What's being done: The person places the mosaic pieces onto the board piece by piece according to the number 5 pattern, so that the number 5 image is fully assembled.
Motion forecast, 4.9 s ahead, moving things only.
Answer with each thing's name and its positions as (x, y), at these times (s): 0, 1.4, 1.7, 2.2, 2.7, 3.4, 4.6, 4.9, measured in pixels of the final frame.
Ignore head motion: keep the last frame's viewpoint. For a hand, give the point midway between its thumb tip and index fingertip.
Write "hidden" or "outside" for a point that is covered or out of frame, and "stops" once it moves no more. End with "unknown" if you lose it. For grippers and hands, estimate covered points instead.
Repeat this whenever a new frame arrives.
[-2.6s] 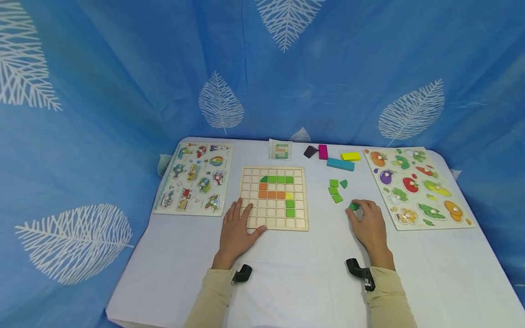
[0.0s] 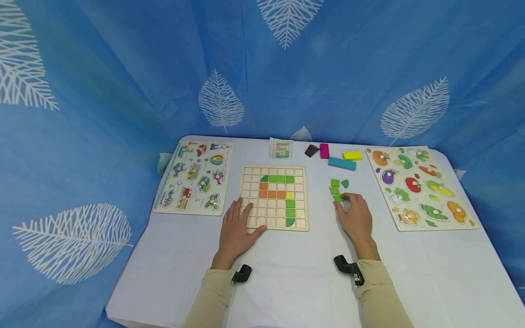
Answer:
light green square tile: (338, 198) (280, 221) stops
light green square tile: (335, 190) (335, 190) (335, 190) (335, 190) (335, 195) (271, 221) stops
right hand: (343, 200) (281, 227) (284, 228) (332, 195) (337, 199) (272, 226) (351, 183) (346, 195)

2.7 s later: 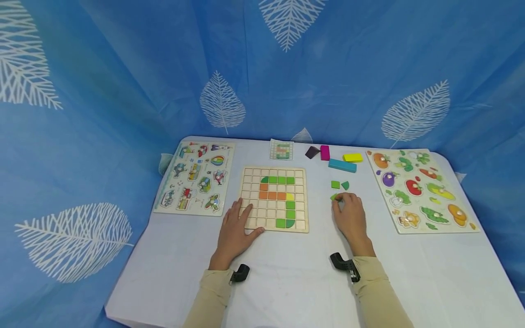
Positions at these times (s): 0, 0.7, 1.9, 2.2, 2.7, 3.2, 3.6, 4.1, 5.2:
light green square tile: (335, 197) (271, 222) stops
dark green quarter-circle tile: (345, 185) (345, 185) (346, 185) (342, 194) (342, 195) (300, 207) (262, 220) stops
right hand: (337, 201) (272, 227) (351, 185) (346, 197) (345, 195) (302, 207) (260, 222) (259, 223) (339, 185)

